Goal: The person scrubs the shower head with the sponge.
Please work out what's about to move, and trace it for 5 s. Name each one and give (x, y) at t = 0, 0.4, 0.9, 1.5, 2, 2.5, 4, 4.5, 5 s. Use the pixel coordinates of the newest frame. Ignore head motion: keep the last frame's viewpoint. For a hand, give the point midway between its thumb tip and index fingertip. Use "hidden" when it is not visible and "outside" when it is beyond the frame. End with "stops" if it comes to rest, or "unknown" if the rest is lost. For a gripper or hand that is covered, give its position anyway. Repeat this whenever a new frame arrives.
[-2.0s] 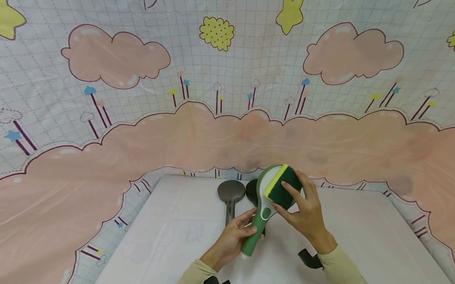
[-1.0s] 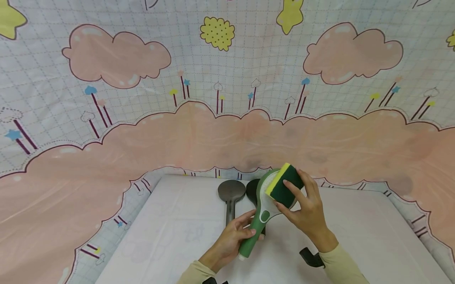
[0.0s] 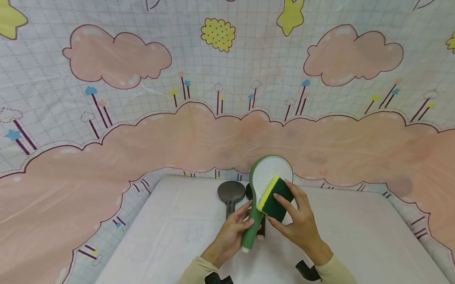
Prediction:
green shower head: (260, 198) (259, 195) (257, 193) (259, 193) (256, 192) (255, 192) (254, 191) (258, 192) (258, 191)
green and yellow sponge: (276, 198) (270, 207) (265, 217) (264, 218) (259, 225) (259, 226) (259, 225) (263, 221) (263, 221)
left hand: (250, 210) (248, 207) (246, 206) stops
right hand: (266, 206) (261, 214) (256, 225) (255, 227) (250, 234) (250, 236) (249, 235) (253, 231) (253, 231)

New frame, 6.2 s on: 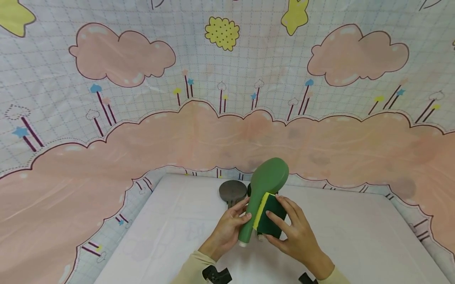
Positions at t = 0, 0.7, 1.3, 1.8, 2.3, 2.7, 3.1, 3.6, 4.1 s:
green shower head: (260, 195) (258, 198) (256, 198) (255, 198) (257, 201) (258, 203) (259, 203) (260, 207) (261, 209)
green and yellow sponge: (270, 215) (280, 205) (289, 197) (290, 196) (291, 196) (294, 193) stops
left hand: (247, 206) (244, 208) (243, 212) (244, 212) (245, 216) (245, 219) (246, 218) (245, 221) (245, 223)
right hand: (261, 223) (271, 214) (280, 205) (281, 202) (281, 203) (285, 200) (284, 202) (286, 199) (286, 199)

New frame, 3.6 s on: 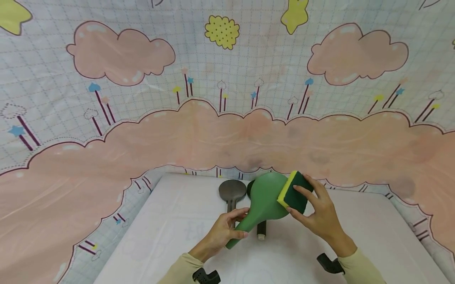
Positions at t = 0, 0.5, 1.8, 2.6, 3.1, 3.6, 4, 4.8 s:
green shower head: (259, 207) (261, 208) (264, 212) (260, 208) (259, 203) (259, 199) (259, 196) (257, 193)
green and yellow sponge: (295, 192) (295, 192) (288, 191) (281, 198) (286, 194) (280, 198) (275, 201) (266, 217)
left hand: (245, 221) (245, 223) (249, 226) (247, 221) (247, 215) (249, 210) (248, 206) (247, 203)
right hand: (286, 198) (286, 198) (279, 198) (272, 206) (277, 201) (271, 205) (267, 209) (257, 226)

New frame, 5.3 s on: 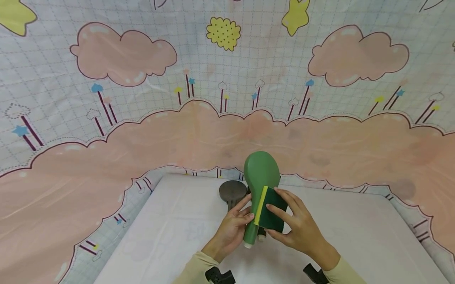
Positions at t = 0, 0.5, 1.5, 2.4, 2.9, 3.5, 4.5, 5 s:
green and yellow sponge: (271, 209) (265, 219) (267, 211) (263, 223) (267, 218) (268, 220) (266, 220) (263, 228)
right hand: (261, 219) (255, 229) (257, 222) (254, 233) (257, 228) (258, 232) (256, 231) (254, 239)

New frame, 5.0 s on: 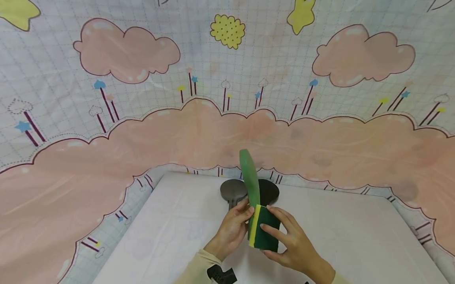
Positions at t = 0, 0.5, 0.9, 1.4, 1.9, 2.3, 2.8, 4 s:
green shower head: (253, 192) (253, 192) (253, 194) (262, 200) (274, 202) (284, 203) (292, 204) (299, 208)
green and yellow sponge: (264, 228) (267, 229) (277, 224) (293, 220) (310, 222) (321, 223) (334, 226) (339, 230)
left hand: (250, 202) (246, 201) (250, 205) (256, 209) (268, 209) (279, 209) (289, 212) (296, 213)
right hand: (255, 238) (257, 240) (267, 234) (283, 228) (299, 229) (309, 231) (323, 233) (327, 236)

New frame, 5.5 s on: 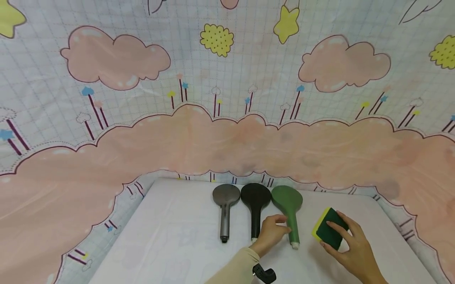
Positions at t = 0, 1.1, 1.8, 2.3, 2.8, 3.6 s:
green and yellow sponge: (330, 229) (303, 216) (297, 216) (297, 215) (297, 215) (293, 213)
left hand: (285, 223) (247, 217) (249, 216) (251, 217) (251, 219) (249, 215)
right hand: (319, 234) (295, 223) (287, 222) (287, 222) (287, 222) (284, 220)

